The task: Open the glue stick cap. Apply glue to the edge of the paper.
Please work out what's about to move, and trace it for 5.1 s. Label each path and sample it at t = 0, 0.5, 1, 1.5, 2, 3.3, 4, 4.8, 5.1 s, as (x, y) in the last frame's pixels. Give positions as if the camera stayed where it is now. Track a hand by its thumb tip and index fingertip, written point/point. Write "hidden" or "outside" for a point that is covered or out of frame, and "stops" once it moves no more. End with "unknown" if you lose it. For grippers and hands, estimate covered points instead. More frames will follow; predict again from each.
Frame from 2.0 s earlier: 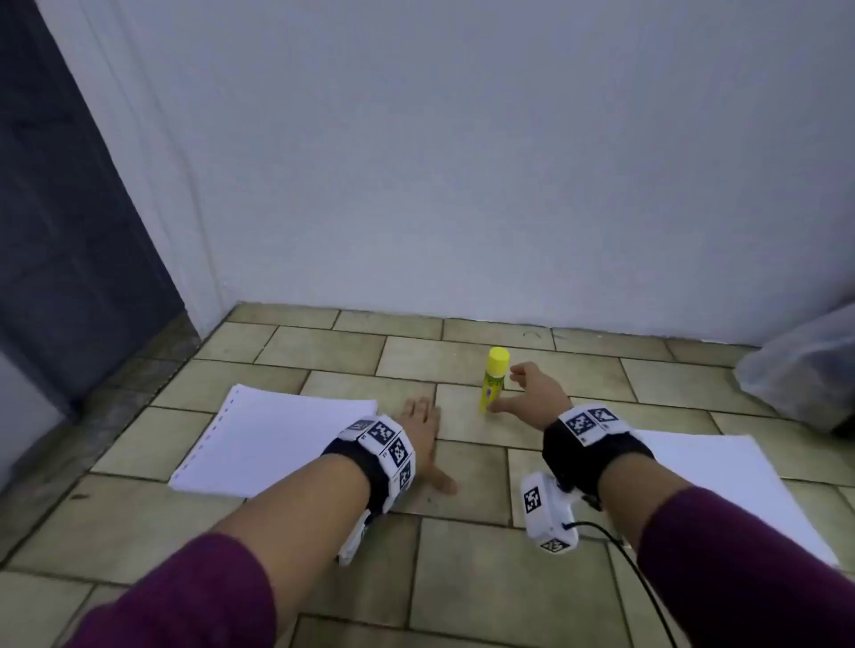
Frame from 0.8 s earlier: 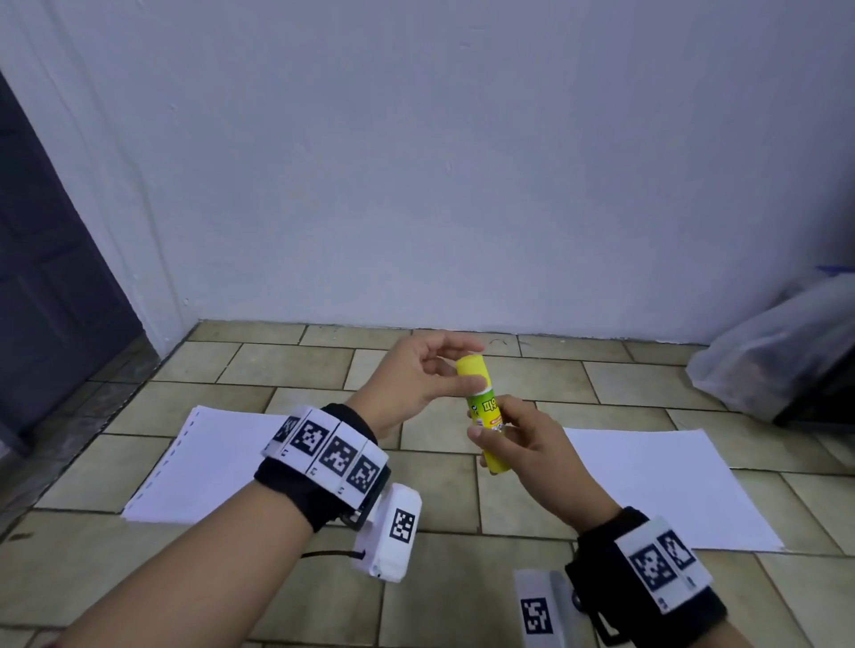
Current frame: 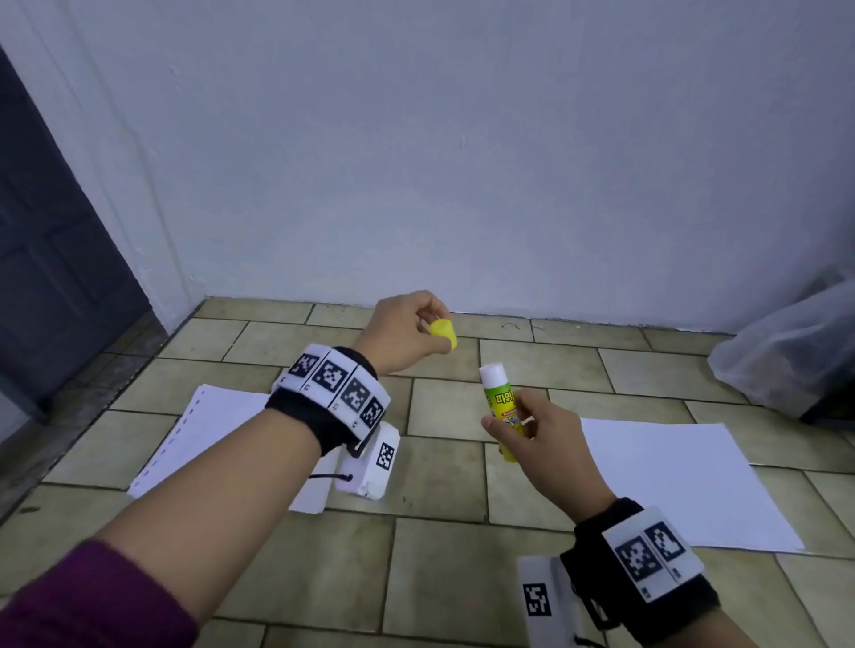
yellow glue stick: (504, 412) (511, 384) (519, 360) (493, 380) (490, 376) (490, 378) (482, 387) (619, 459) (615, 462)
yellow glue stick cap: (444, 334) (417, 357) stops
white perforated paper sheet: (227, 434) (227, 434) (227, 434) (227, 434) (227, 434) (227, 434) (227, 434) (227, 434) (238, 448)
left hand: (449, 344)/(449, 320) (408, 361)/(410, 353) (516, 332)/(512, 352) (500, 388)/(499, 380) (493, 388)/(499, 372) (490, 387)/(500, 365) (499, 394)/(494, 381) (321, 487)/(318, 471) (311, 500)/(308, 473)
right hand: (482, 412)/(498, 416) (490, 394)/(505, 396) (495, 374)/(530, 336) (493, 422)/(524, 371) (494, 420)/(516, 379) (536, 396)/(510, 440) (501, 408)/(486, 428) (599, 476)/(618, 489) (593, 481)/(612, 494)

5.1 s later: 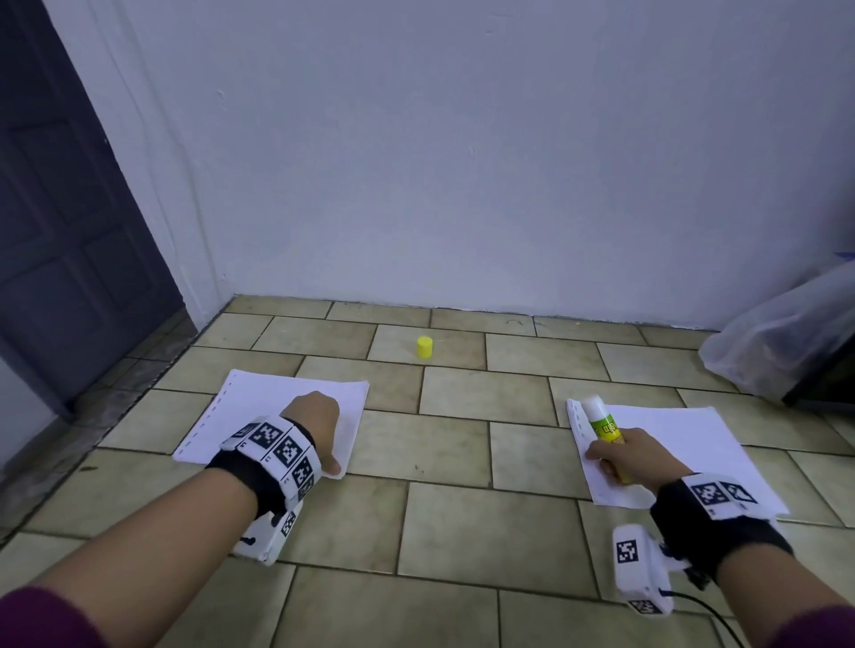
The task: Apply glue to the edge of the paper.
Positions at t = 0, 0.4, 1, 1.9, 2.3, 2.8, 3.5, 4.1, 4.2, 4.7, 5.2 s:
yellow glue stick: (608, 436) (607, 439) (608, 433) (537, 366) (499, 368) (535, 410) (529, 359) (483, 361) (487, 364) (535, 432) (525, 364)
white perforated paper sheet: (271, 417) (271, 411) (450, 422) (465, 446) (464, 445) (464, 445) (467, 459) (467, 448) (468, 448) (474, 451) (463, 440)
left hand: (333, 465)/(331, 441) (318, 423)/(325, 410) (488, 451)/(480, 452) (459, 473)/(492, 424) (450, 472)/(481, 409) (448, 473)/(483, 418) (459, 469)/(477, 419) (455, 460)/(452, 409) (455, 460)/(452, 409) (442, 449)/(469, 411) (449, 464)/(464, 416)
right hand: (588, 453)/(605, 463) (588, 456)/(610, 462) (595, 451)/(610, 456) (527, 371)/(539, 353) (500, 368)/(499, 356) (531, 412)/(522, 396) (525, 360)/(534, 347) (478, 366)/(480, 352) (484, 369)/(481, 355) (535, 437)/(522, 422) (520, 365)/(522, 346)

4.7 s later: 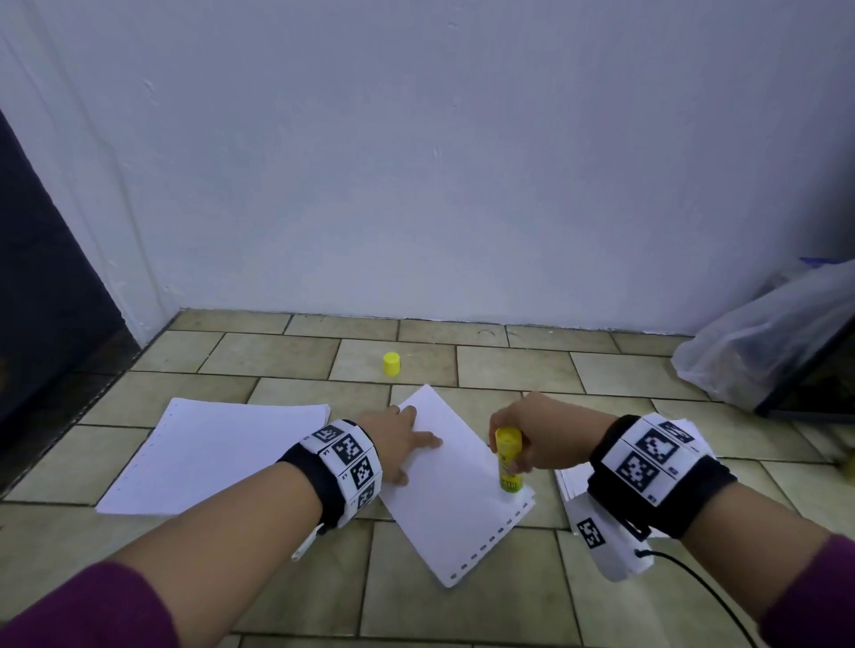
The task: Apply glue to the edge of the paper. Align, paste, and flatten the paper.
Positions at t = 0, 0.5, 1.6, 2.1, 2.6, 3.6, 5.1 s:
yellow glue stick: (509, 460) (497, 385) (508, 434) (484, 391) (431, 389) (500, 357) (416, 372)
white perforated paper sheet: (577, 484) (577, 484) (577, 484) (577, 484) (577, 484) (577, 484) (629, 471)
left hand: (410, 479)/(440, 434) (418, 497)/(434, 440) (401, 452)/(433, 434) (416, 481)/(428, 434) (415, 481)/(426, 436) (391, 483)/(395, 438) (388, 501)/(401, 426)
right hand: (509, 466)/(496, 448) (492, 385)/(494, 365) (504, 433)/(492, 419) (481, 394)/(477, 380) (432, 392)/(425, 377) (509, 349)/(496, 356) (578, 512)/(606, 437)

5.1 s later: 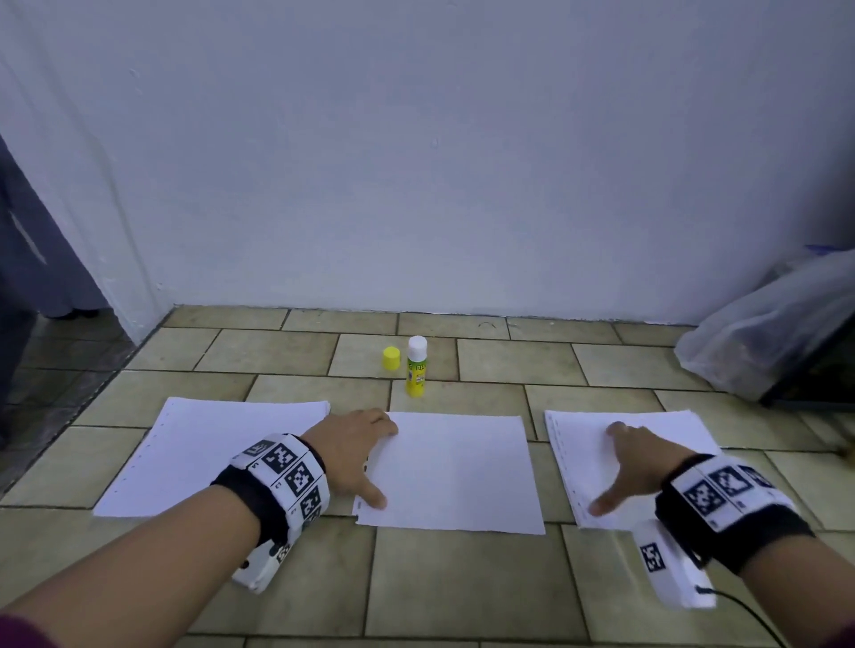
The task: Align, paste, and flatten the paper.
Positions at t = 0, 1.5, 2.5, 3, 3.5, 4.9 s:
white perforated paper sheet: (635, 465) (460, 466) stops
left hand: (390, 498)/(402, 422) (383, 506)/(377, 455) (374, 507)/(376, 459) (375, 506)/(378, 456) (340, 466)/(361, 462) (374, 500)/(382, 429)
right hand: (582, 505)/(610, 430) (384, 476)/(403, 433) (381, 479)/(397, 454) (381, 482)/(398, 453) (366, 497)/(399, 458) (389, 496)/(377, 434)

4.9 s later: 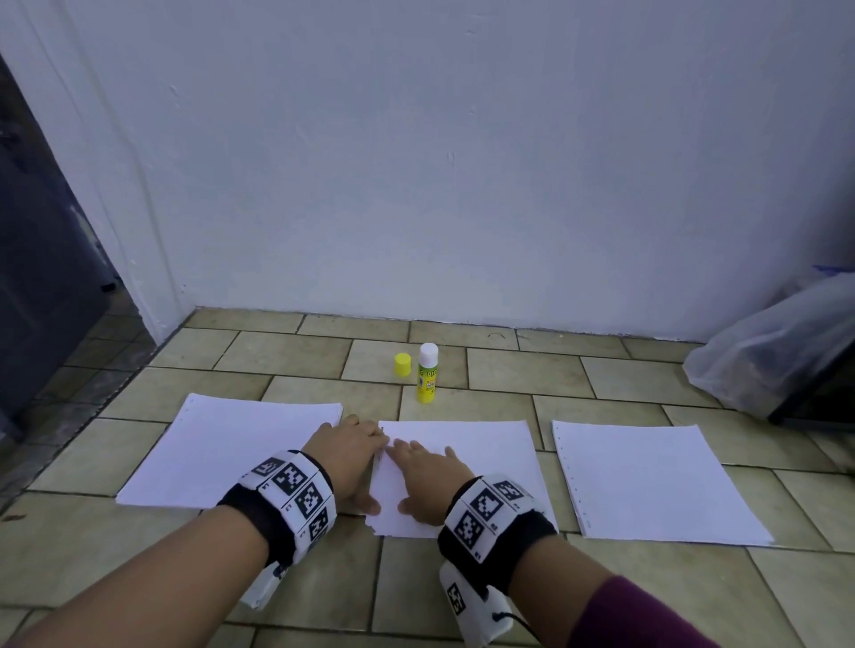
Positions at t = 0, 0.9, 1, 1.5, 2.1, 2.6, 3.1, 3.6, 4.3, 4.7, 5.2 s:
white perforated paper sheet: (464, 470) (460, 477) (459, 477) (445, 486) (447, 483) (446, 475) (447, 481) stops
left hand: (383, 501)/(392, 432) (380, 503)/(388, 431) (382, 501)/(387, 431) (394, 503)/(376, 437) (388, 538)/(379, 452) (381, 545)/(381, 447) (378, 536)/(381, 449) (367, 535)/(373, 441) (368, 533)/(364, 453) stops
right hand: (397, 498)/(388, 437) (520, 456)/(494, 438) (502, 475)/(491, 437) (464, 525)/(485, 456) (469, 519)/(474, 464) (470, 503)/(476, 468) (471, 514)/(474, 473) (476, 538)/(474, 472) (478, 521)/(474, 460) (499, 526)/(481, 459) (499, 532)/(483, 461)

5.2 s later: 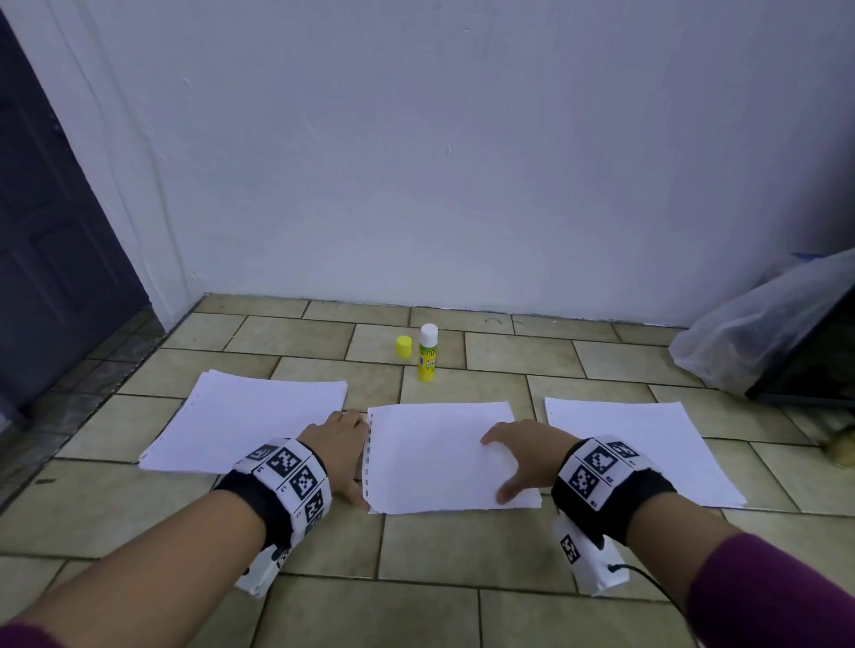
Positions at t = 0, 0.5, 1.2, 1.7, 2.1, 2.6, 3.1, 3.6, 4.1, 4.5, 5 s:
white perforated paper sheet: (449, 456) (455, 424) (451, 451) (450, 450) (449, 446) (448, 447) (453, 457) (448, 452) stops
right hand: (494, 495)/(480, 433) (490, 434)/(493, 439) (479, 477)/(469, 439) (475, 469)/(466, 433) (476, 470)/(467, 432) (472, 478)/(463, 434) (396, 502)/(404, 424) (387, 483)/(393, 420) stops

